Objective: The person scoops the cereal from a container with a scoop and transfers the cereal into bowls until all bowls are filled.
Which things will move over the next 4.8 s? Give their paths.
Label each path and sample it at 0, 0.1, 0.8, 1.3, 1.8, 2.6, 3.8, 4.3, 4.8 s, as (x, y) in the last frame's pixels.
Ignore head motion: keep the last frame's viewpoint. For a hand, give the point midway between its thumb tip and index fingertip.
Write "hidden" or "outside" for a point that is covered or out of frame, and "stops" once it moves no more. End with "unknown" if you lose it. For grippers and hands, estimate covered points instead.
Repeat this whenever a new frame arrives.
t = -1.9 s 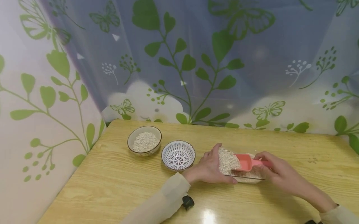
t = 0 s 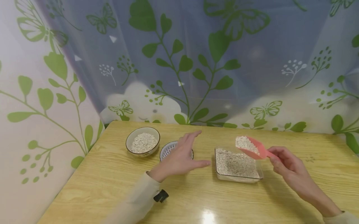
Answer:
pink plastic scoop: (256, 149) (256, 148) (250, 146) (238, 146) (220, 144) (192, 152) (240, 158) (241, 164) (255, 163)
white bowl with dark blue pattern: (177, 156) (177, 156) (178, 156) (187, 157) stops
left hand: (205, 144) (196, 145) (179, 153) (186, 155) (186, 155) (186, 154) (185, 154) (188, 152) (216, 155)
right hand: (264, 154) (264, 153) (259, 151) (248, 149) (228, 146) (202, 150) (248, 154) (247, 160) (260, 159)

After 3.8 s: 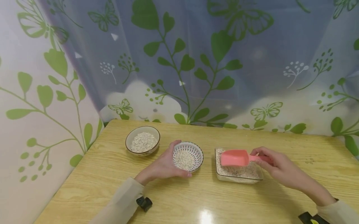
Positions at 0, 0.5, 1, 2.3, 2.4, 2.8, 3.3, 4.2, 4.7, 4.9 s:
pink plastic scoop: (240, 159) (241, 164) (255, 164) (247, 164) (246, 164) (240, 162) (239, 164) (250, 155) (249, 150) (247, 149)
left hand: (185, 154) (188, 152) (216, 156) (224, 158) (224, 158) unknown
right hand: (248, 154) (247, 161) (260, 160) (250, 163) (250, 162) (246, 160) (245, 162) (260, 155) (258, 152) (256, 150)

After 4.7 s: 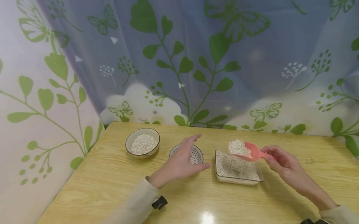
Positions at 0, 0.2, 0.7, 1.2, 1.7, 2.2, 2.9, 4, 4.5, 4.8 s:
pink plastic scoop: (249, 151) (247, 150) (233, 145) (220, 144) (205, 148) (196, 152) (193, 152) (196, 152) (199, 151) (202, 150)
left hand: (204, 147) (193, 148) (186, 149) (185, 155) stops
right hand: (258, 153) (256, 151) (243, 147) (229, 145) (215, 149) (207, 152) (207, 154) (209, 153) (209, 150) (212, 151)

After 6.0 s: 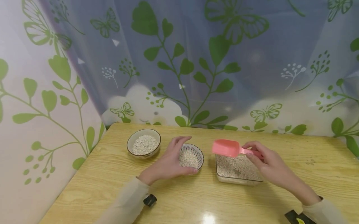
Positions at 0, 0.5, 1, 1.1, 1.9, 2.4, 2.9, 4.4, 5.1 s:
pink plastic scoop: (231, 149) (241, 152) (253, 154) (253, 155) (261, 156) (254, 159) (240, 160) (251, 154) (254, 152)
left hand: (194, 151) (211, 148) (225, 150) (227, 152) (227, 160) (226, 159) stops
right hand: (240, 149) (252, 151) (260, 152) (261, 152) (264, 154) (256, 154) (246, 156) (261, 155) (263, 155)

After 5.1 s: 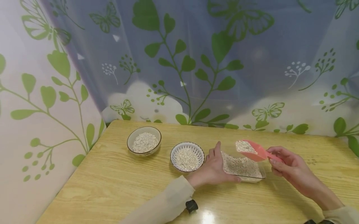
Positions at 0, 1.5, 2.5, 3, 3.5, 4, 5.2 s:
pink plastic scoop: (255, 151) (245, 149) (204, 151) (197, 155) (199, 149) (199, 150) (243, 145)
left hand: (227, 156) (189, 152) (187, 154) (186, 154) unknown
right hand: (264, 155) (253, 151) (215, 150) (209, 156) (207, 153) (208, 152) (252, 147)

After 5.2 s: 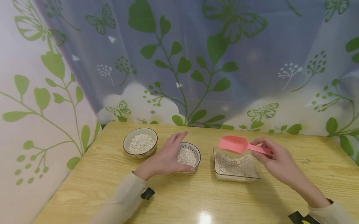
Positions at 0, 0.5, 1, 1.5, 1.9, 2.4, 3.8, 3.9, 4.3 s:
pink plastic scoop: (239, 145) (248, 148) (253, 157) (257, 160) (256, 161) (251, 166) (238, 158) (241, 156) (247, 150)
left hand: (190, 148) (201, 149) (222, 152) (230, 154) (226, 156) stops
right hand: (247, 147) (256, 149) (258, 154) (260, 155) (259, 154) (254, 158) (246, 156) (248, 155) (255, 151)

